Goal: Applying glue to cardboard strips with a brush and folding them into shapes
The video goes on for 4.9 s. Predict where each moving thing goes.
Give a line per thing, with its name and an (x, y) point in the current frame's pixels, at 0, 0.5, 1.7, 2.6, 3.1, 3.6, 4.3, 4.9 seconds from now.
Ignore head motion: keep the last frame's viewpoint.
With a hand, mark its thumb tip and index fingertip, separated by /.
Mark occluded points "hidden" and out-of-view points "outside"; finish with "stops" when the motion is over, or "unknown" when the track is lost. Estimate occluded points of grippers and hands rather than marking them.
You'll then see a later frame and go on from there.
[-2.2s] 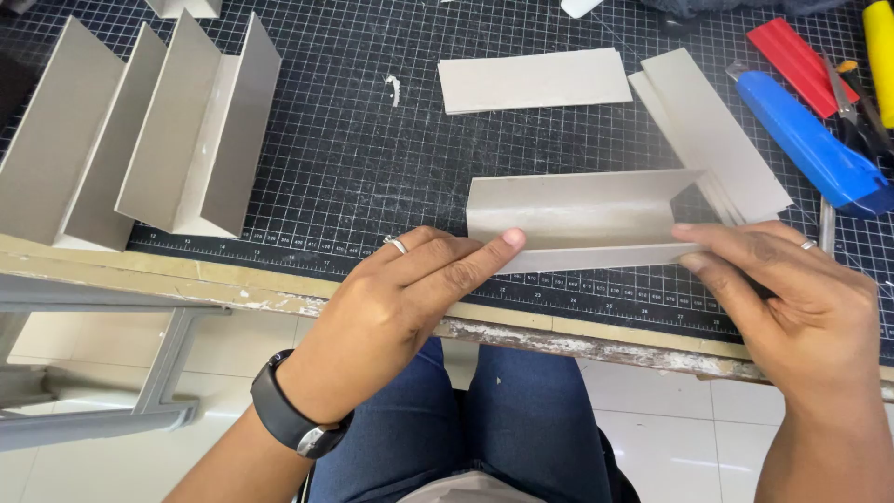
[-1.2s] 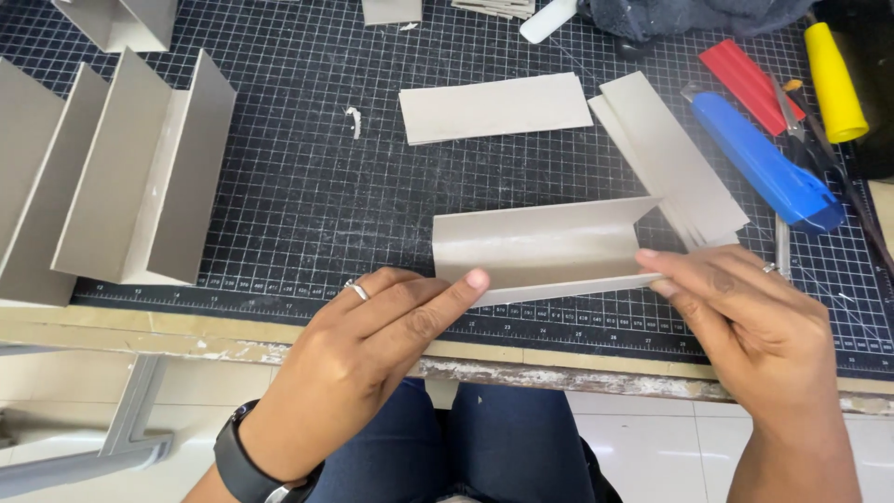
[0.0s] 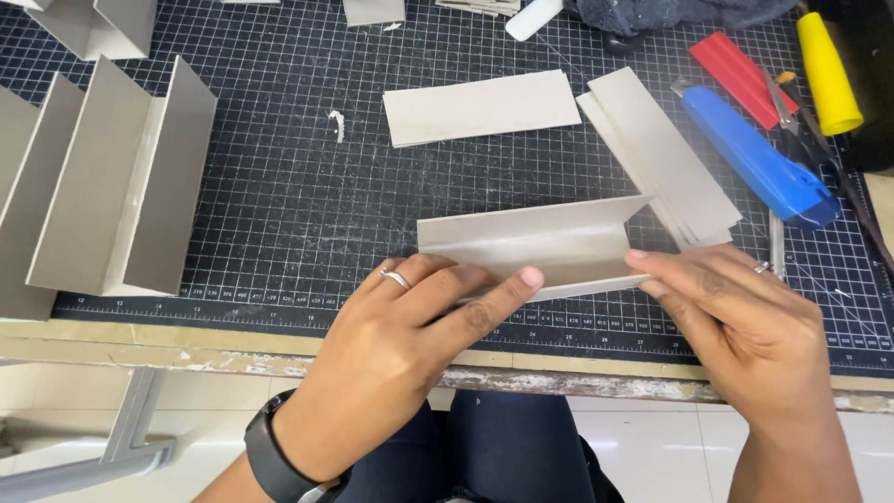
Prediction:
left hand: (455, 304)/(529, 272) (458, 303)/(528, 268) (526, 309)/(591, 273) (517, 305)/(591, 272) (466, 314)/(506, 273) (430, 318)/(467, 280) (416, 316)/(460, 283) (429, 317)/(460, 280)

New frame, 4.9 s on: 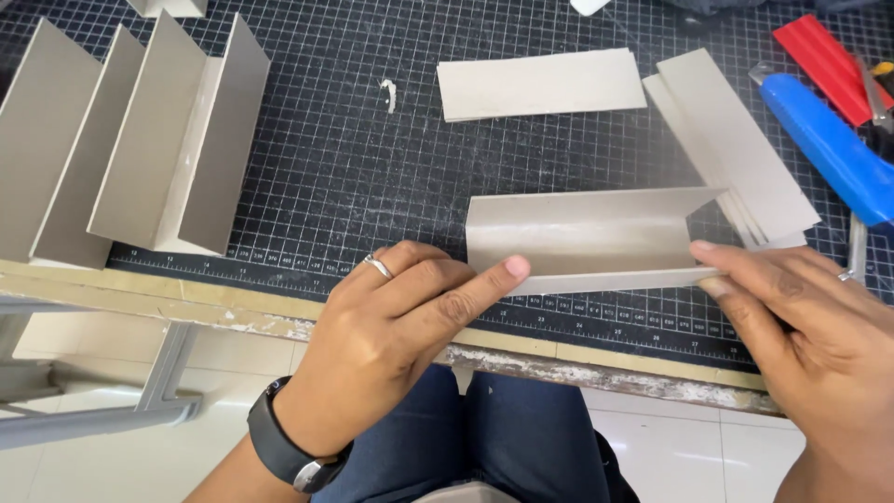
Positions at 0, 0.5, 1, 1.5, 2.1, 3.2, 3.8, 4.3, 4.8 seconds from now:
right hand: (718, 280)/(703, 235) (721, 280)/(710, 239) (721, 285)/(709, 241) (714, 281)/(704, 247) (707, 285)/(695, 252) (718, 279)/(707, 247) (724, 283)/(714, 244) stops

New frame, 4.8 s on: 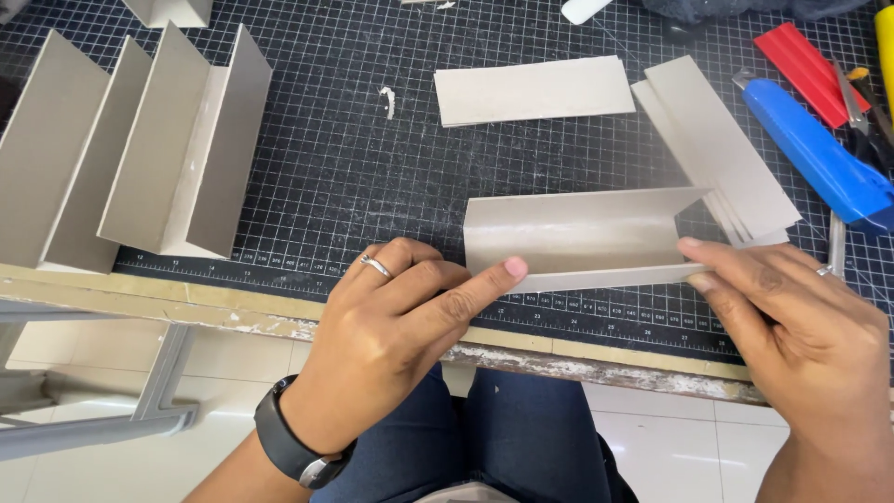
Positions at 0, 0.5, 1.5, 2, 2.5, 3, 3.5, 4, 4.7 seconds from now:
left hand: (480, 293)/(512, 262) (476, 293)/(514, 261) (518, 292)/(574, 258) (546, 280)/(612, 253) (523, 278)/(608, 255) (523, 280)/(607, 258) (523, 280)/(609, 258) (521, 283)/(609, 261) (514, 279)/(610, 258)
right hand: (698, 277)/(693, 237) (702, 277)/(691, 244) (702, 275)/(683, 246) (697, 275)/(679, 243) (696, 276)/(676, 245) (695, 276)/(678, 246) (694, 278)/(678, 245) (689, 287)/(679, 249) (704, 280)/(657, 258)

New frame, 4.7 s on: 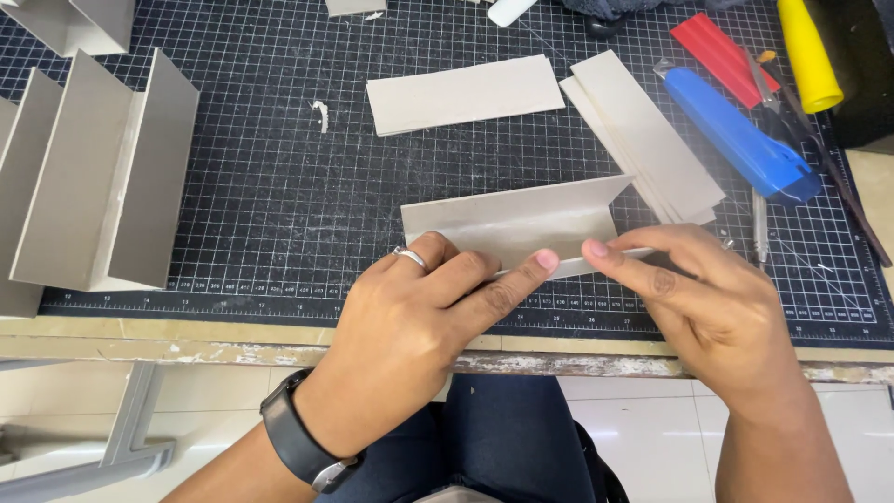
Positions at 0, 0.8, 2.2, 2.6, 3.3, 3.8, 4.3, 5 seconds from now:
left hand: (459, 281)/(547, 252) (463, 282)/(546, 254) (404, 308)/(455, 270) (412, 309)/(457, 268) stops
right hand: (643, 264)/(594, 247) (633, 271)/(594, 250) (625, 277)/(594, 249) (626, 275)/(595, 247) (625, 276)/(593, 248) (622, 277)/(593, 247) (641, 271)/(631, 241) (647, 264)/(632, 250)

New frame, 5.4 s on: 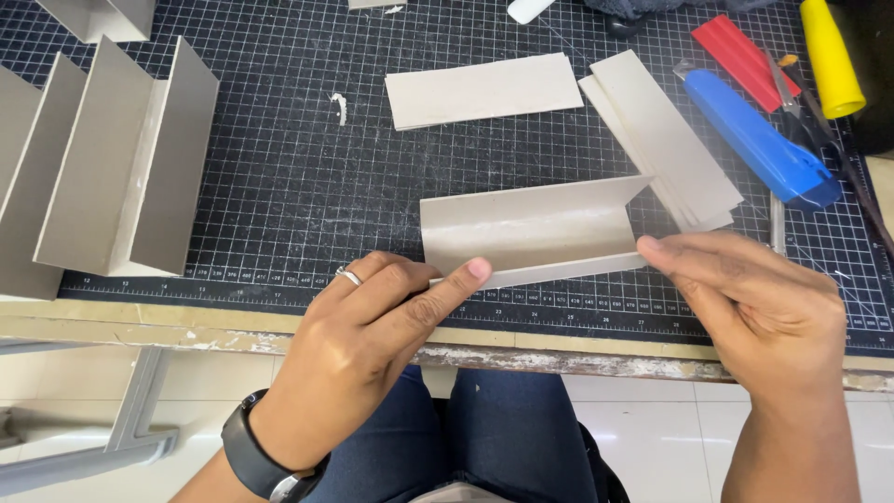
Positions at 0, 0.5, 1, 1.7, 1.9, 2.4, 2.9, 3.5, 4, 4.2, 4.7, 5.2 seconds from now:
U-shaped folded cardboard channel: (532, 235) (531, 237) (531, 236) (534, 237) (532, 236) (533, 234) (533, 234) (536, 235) (536, 240) (533, 244) (514, 264) (506, 266)
left hand: (439, 303)/(476, 261) (440, 305)/(477, 263) (439, 303)/(477, 260) (439, 304)/(476, 262) (440, 302)/(476, 261) (441, 303)/(475, 260) (434, 302)/(471, 259) (415, 292)/(432, 241) (397, 298)/(405, 243) (380, 267)/(398, 237) (365, 107)/(406, 164) (478, 47)/(465, 132)
right hand: (663, 263)/(650, 249) (663, 264)/(649, 249) (663, 264)/(649, 247) (666, 265)/(650, 250) (667, 263)/(651, 249) (665, 261)/(649, 246) (665, 265)/(650, 245) (665, 273)/(686, 207) (684, 287)/(692, 185) (696, 303)/(689, 224) (644, 461)/(649, 421) (556, 450)/(522, 378)

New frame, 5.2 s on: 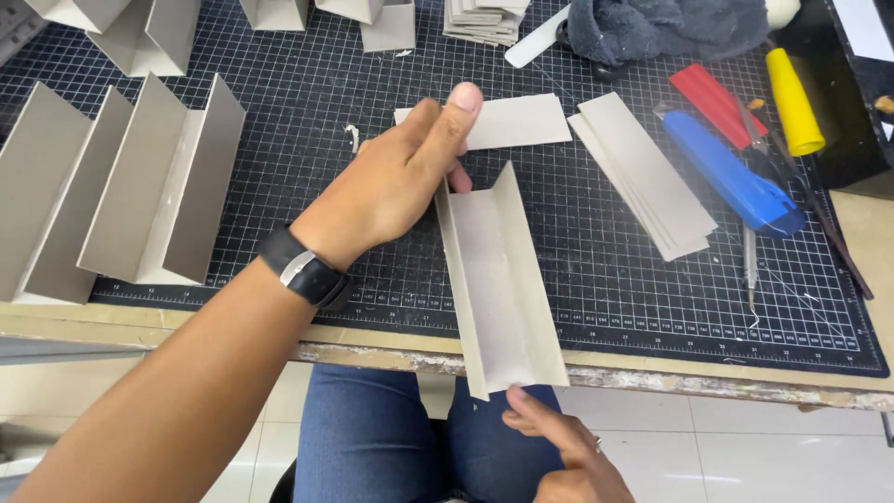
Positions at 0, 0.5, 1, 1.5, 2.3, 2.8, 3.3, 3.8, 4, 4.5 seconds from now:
U-shaped folded cardboard channel: (496, 284) (496, 293) (498, 292) (486, 288) (491, 289) (483, 281) (477, 281) (497, 272) (509, 272) (530, 268)
black-handled glue brush: hidden hidden hidden hidden hidden hidden outside outside outside (704, 419)
left hand: (470, 94)/(461, 163) (550, 118)/(495, 160) (458, 406)/(497, 395) (454, 378)/(478, 353) (456, 332)/(478, 330) (468, 337)/(461, 309) (433, 305)/(443, 301) (463, 325)/(436, 352) (465, 325)/(449, 357) (482, 319)/(458, 356)
right hand: (546, 469)/(513, 397) outside/(466, 453) (631, 136)/(614, 169) (539, 138)/(546, 178) unknown

